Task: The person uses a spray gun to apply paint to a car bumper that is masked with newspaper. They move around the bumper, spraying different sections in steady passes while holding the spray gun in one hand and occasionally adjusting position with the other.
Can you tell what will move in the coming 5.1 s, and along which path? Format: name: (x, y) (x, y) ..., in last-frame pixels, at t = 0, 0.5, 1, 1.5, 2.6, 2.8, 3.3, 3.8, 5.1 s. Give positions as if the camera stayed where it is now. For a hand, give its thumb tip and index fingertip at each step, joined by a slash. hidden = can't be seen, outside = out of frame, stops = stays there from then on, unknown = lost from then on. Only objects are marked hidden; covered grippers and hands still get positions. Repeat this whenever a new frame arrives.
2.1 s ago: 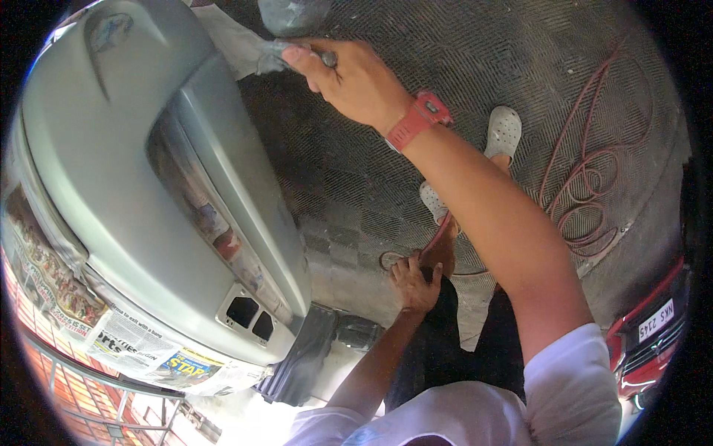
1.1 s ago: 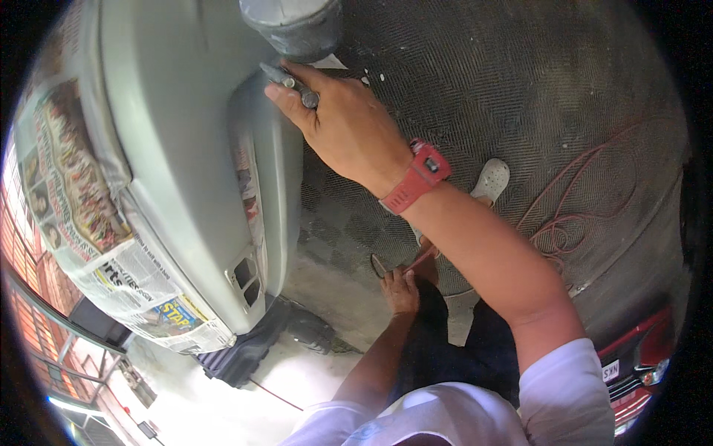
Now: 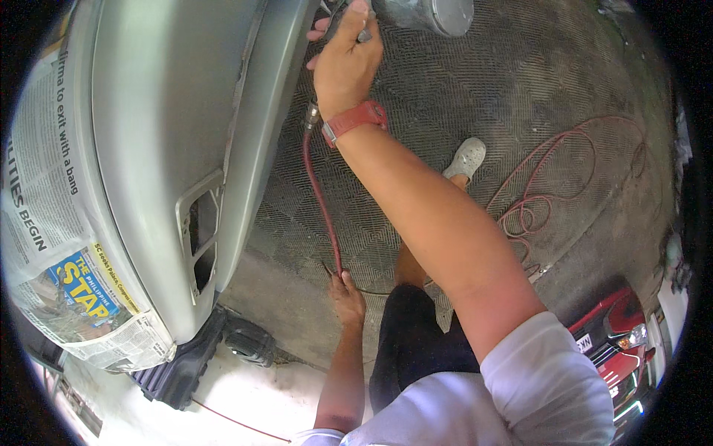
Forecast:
metal paint spray gun with cup: (379, 11) outside outside outside outside outside outside outside hidden
long red air hose: (325, 217) (368, 204) (442, 198) (520, 105) (519, 58) (523, 57) (517, 55) (532, 54) (543, 20)
left hand: (346, 272)/(343, 274) (371, 279)/(365, 279) (403, 250)/(394, 250) (504, 114)/(491, 123) (520, 56)/(510, 62) (521, 55)/(511, 61) (522, 58)/(511, 62) (524, 56)/(513, 60) (541, 33)/(530, 30)
right hand: (351, 2)/(333, 0) outside/(379, 7) outside outside outside outside outside unknown

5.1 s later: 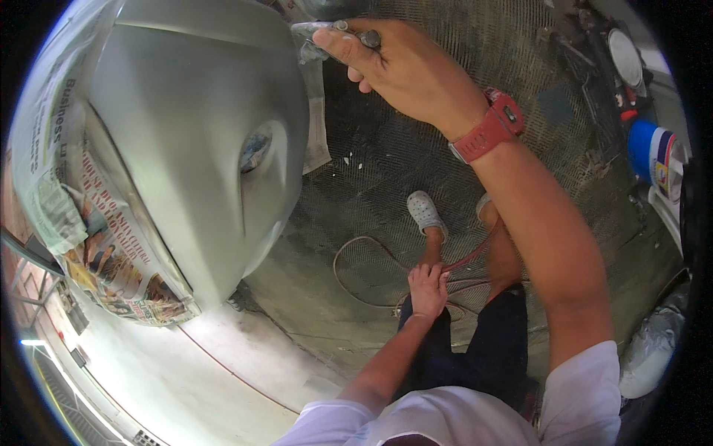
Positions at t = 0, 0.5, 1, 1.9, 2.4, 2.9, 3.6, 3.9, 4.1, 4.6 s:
metal paint spray gun with cup: (321, 29) (268, 18) (195, 51) (77, 52) (54, 167) (269, 166) (297, 261) (306, 266) (308, 267) (323, 206)
long red air hose: (468, 258) (492, 257) (502, 264) (495, 263) (497, 279) (434, 319) (419, 329) (434, 317) (447, 318) (465, 297)
left hand: (445, 273)/(441, 264) (461, 277)/(458, 269) (467, 290)/(462, 282) (459, 300)/(454, 290) (452, 314)/(446, 306) (412, 340)/(408, 333) (400, 351)/(397, 348) (411, 345)/(407, 341) (420, 349)/(416, 346) (442, 339)/(440, 336)
right hand: (316, 42)/(331, 48) (253, 38)/(292, 40) (173, 86)/(249, 87) (42, 103)/(132, 69) (50, 249)/(106, 154) (256, 222)/(294, 186) (304, 290)/(319, 275) (311, 293)/(307, 258) (317, 292)/(317, 269) (323, 230)/(340, 221)

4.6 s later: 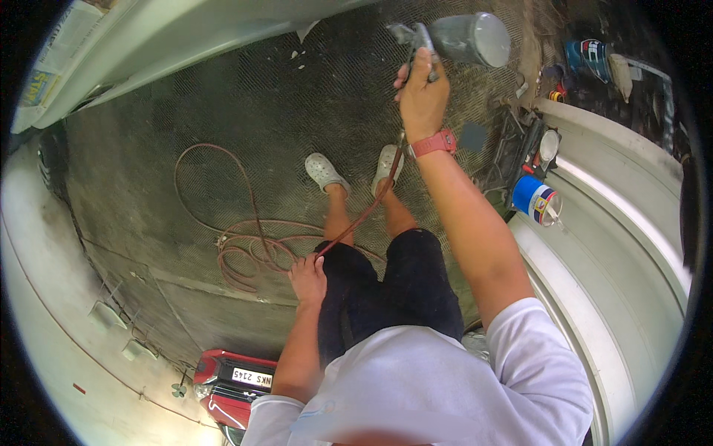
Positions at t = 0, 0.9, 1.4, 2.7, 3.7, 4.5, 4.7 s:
metal paint spray gun with cup: (437, 40) (445, 28) (453, 36) (377, 63) (453, 47) (421, 34) (448, 30)
long red air hose: (359, 221) (390, 213) (369, 192) (380, 216) (368, 167) (366, 151) (371, 156)
left hand: (320, 260)/(314, 258) (357, 256)/(350, 254) (352, 249)/(346, 248) (351, 263)/(345, 262) (360, 226)/(352, 209) (349, 215)/(337, 201) (350, 216)/(339, 202)
right hand: (419, 49)/(404, 59) (438, 35)/(417, 48) (417, 34)/(441, 21) (375, 77)/(356, 89) (453, 46)/(438, 39) (424, 35)/(405, 37) (450, 29)/(432, 27)

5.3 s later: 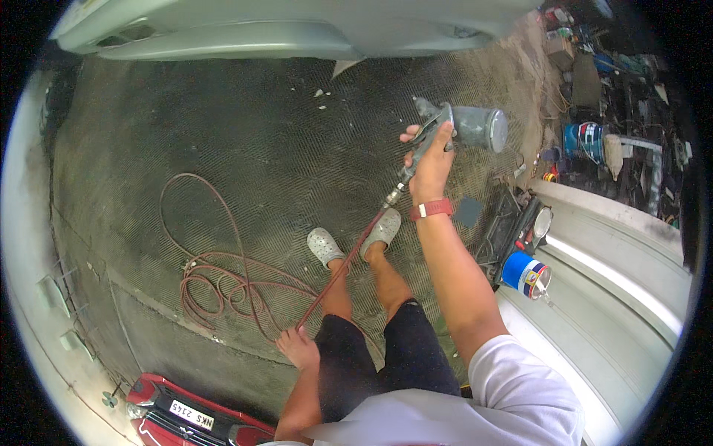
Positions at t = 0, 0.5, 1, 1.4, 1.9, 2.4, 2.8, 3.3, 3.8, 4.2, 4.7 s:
metal paint spray gun with cup: (455, 123) (461, 114) (390, 103) (340, 95) (321, 66) (329, 91) (301, 80) (256, 106) (107, 94) (99, 67) (93, 78)
long red air hose: (345, 263) (339, 284) (308, 295) (310, 290) (250, 258) (252, 242) (252, 244) (253, 253) (162, 220) (139, 169) (115, 200)
left hand: (302, 328)/(296, 329) (297, 356)/(292, 355) (275, 370)/(271, 368) (285, 369)/(282, 367) (246, 345)/(247, 345) (238, 312)/(241, 314) (230, 297)/(231, 295) (233, 308)/(233, 310) (155, 278)/(156, 281) (135, 216)/(138, 221) (109, 259)/(115, 263)
right hand: (447, 123)/(423, 119) (440, 114)/(413, 122) (353, 97)/(354, 95) (311, 93)/(313, 102) (282, 54)/(321, 54) (290, 77)/(330, 75) (271, 83)/(309, 71) (229, 109)/(260, 92) (102, 113)/(108, 92) (98, 86)/(97, 66) (83, 90)/(95, 78)

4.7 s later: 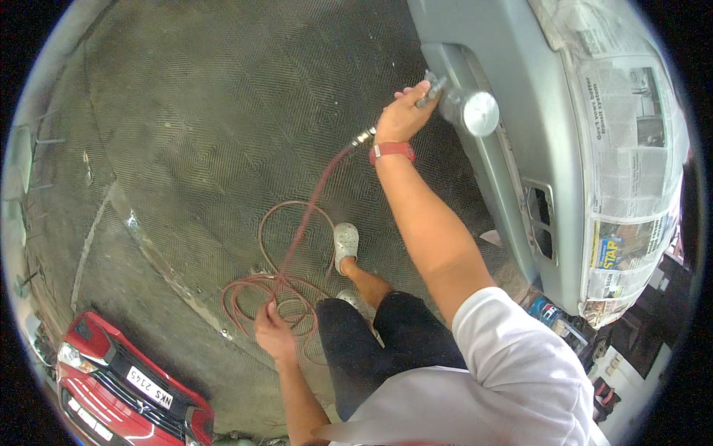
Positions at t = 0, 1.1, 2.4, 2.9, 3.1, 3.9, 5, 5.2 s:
metal paint spray gun with cup: (448, 98) outside outside outside outside (533, 52) hidden outside
long red air hose: (303, 225) (221, 139) (204, 9) outside outside outside outside outside
left hand: (274, 304)/(272, 306) (147, 216)/(150, 222) outside/(137, 0) outside outside outside outside outside
right hand: (421, 80)/(429, 79) outside outside outside outside (537, 32)/(499, 29) unknown

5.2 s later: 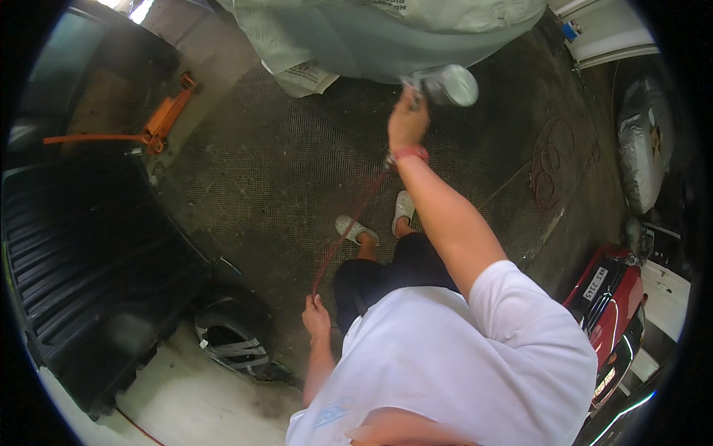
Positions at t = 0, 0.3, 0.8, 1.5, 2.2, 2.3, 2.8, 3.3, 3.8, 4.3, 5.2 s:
metal paint spray gun with cup: (429, 86) (411, 101) (297, 39) (281, 51) (264, 129) (264, 114) (232, 55) (250, 60) (287, 101) (382, 131) (401, 121)
long red air hose: (345, 232) (328, 226) (309, 201) (299, 194) (353, 143) (338, 123) (389, 151) (368, 161) (338, 154) (384, 170) (353, 184)
left hand: (315, 297)/(313, 299) (298, 290)/(295, 292) (315, 271)/(314, 274) (304, 257)/(302, 259) (261, 140)/(256, 128) (258, 120)/(260, 117) (228, 53)/(244, 57) (247, 62)/(261, 68) (271, 110)/(278, 110) (313, 167)/(325, 148) (343, 218)/(323, 199)
right hand: (406, 89)/(409, 87) (389, 101)/(397, 96) (275, 50)/(288, 41) (255, 69)/(277, 48) (250, 164)/(256, 141) (264, 161)/(265, 138) (359, 177)/(372, 166) (334, 177)/(348, 172) (296, 162)/(313, 151) (359, 132)/(359, 128) (394, 122)/(385, 123)

